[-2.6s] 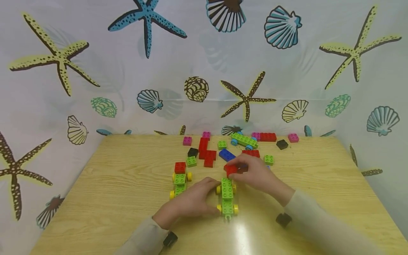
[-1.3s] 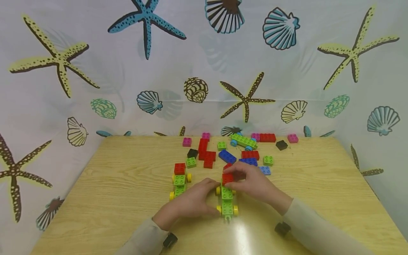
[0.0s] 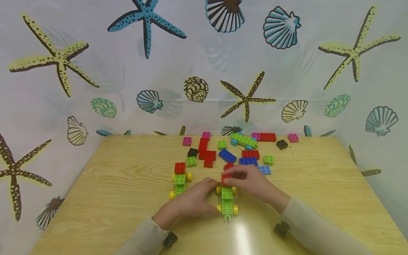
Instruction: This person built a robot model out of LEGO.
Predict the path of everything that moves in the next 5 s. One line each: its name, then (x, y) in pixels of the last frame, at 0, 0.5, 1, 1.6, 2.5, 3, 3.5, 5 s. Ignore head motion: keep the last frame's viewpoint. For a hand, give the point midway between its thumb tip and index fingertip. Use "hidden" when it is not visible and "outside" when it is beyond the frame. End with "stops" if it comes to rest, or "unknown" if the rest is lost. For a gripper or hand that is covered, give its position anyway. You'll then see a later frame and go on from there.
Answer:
small square red brick: (226, 179) (227, 179) (227, 179) (226, 179) (227, 180) (225, 180) (215, 175) (206, 170)
green brick car with yellow wheels: (227, 200) (227, 200) (227, 200) (227, 199) (227, 200) (226, 200) (216, 194) (207, 189)
right hand: (211, 173) (211, 172) (211, 174) (211, 174) (217, 189) (215, 189) (206, 185) (201, 177)

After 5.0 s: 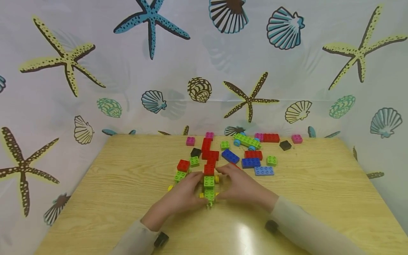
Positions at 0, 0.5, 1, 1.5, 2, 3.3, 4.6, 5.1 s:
light blue flat brick: (264, 171) (264, 171) (264, 171) (264, 171) (264, 171) (256, 202) stops
left hand: (196, 181) (197, 173) (215, 174) (226, 177) (241, 178) (234, 193) (231, 195) (231, 195)
right hand: (204, 177) (226, 170) (248, 166) (255, 164) (253, 166) (245, 194) (245, 195) (243, 188)

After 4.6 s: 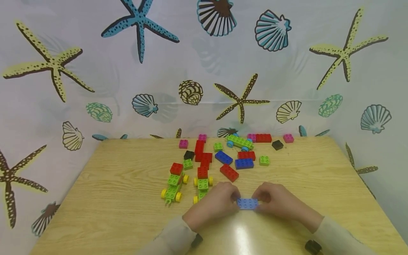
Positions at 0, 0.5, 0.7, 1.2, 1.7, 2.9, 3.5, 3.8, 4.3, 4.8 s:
long red brick: (229, 173) (229, 173) (229, 173) (229, 173) (229, 173) (255, 178) (257, 186) (258, 196) (258, 199) (257, 201)
right hand: (239, 196) (237, 189) (232, 177) (224, 169) (218, 170) (236, 175) (237, 182) (238, 190) (236, 193) (235, 195)

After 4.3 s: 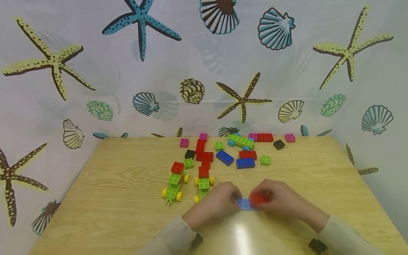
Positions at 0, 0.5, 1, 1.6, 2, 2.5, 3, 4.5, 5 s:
left hand: (226, 196) (226, 195) (226, 195) (226, 196) (227, 190) (202, 155) (193, 145) (199, 155) (199, 152)

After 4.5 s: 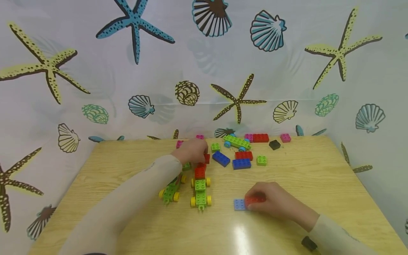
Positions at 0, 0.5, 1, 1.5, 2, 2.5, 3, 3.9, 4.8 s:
long red brick: (205, 158) (206, 155) (208, 148) (211, 138) (221, 158) (230, 192) (233, 204) stops
left hand: (196, 156) (195, 153) (200, 146) (202, 137) (209, 157) (215, 187) (218, 198) (222, 200) (223, 201)

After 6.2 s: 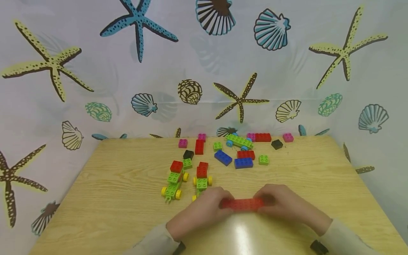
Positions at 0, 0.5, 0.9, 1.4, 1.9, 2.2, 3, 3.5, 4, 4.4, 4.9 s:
light blue flat brick: hidden hidden hidden hidden hidden hidden (204, 176) (194, 172) (191, 170) (191, 170) (186, 170)
long red brick: (254, 204) (254, 204) (255, 204) (257, 205) (253, 198) (242, 190) (216, 170) (205, 166) (202, 165) (201, 165) (197, 164)
long red brick: (233, 205) (233, 205) (234, 205) (237, 207) (231, 199) (219, 190) (194, 166) (184, 162) (182, 162) (181, 161) (175, 163)
left hand: (221, 199) (219, 199) (219, 200) (221, 202) (213, 195) (201, 184) (178, 161) (168, 157) (166, 157) (167, 158) (161, 160)
right hand: (239, 197) (239, 198) (240, 198) (237, 199) (235, 191) (227, 184) (206, 167) (195, 164) (193, 163) (192, 163) (187, 162)

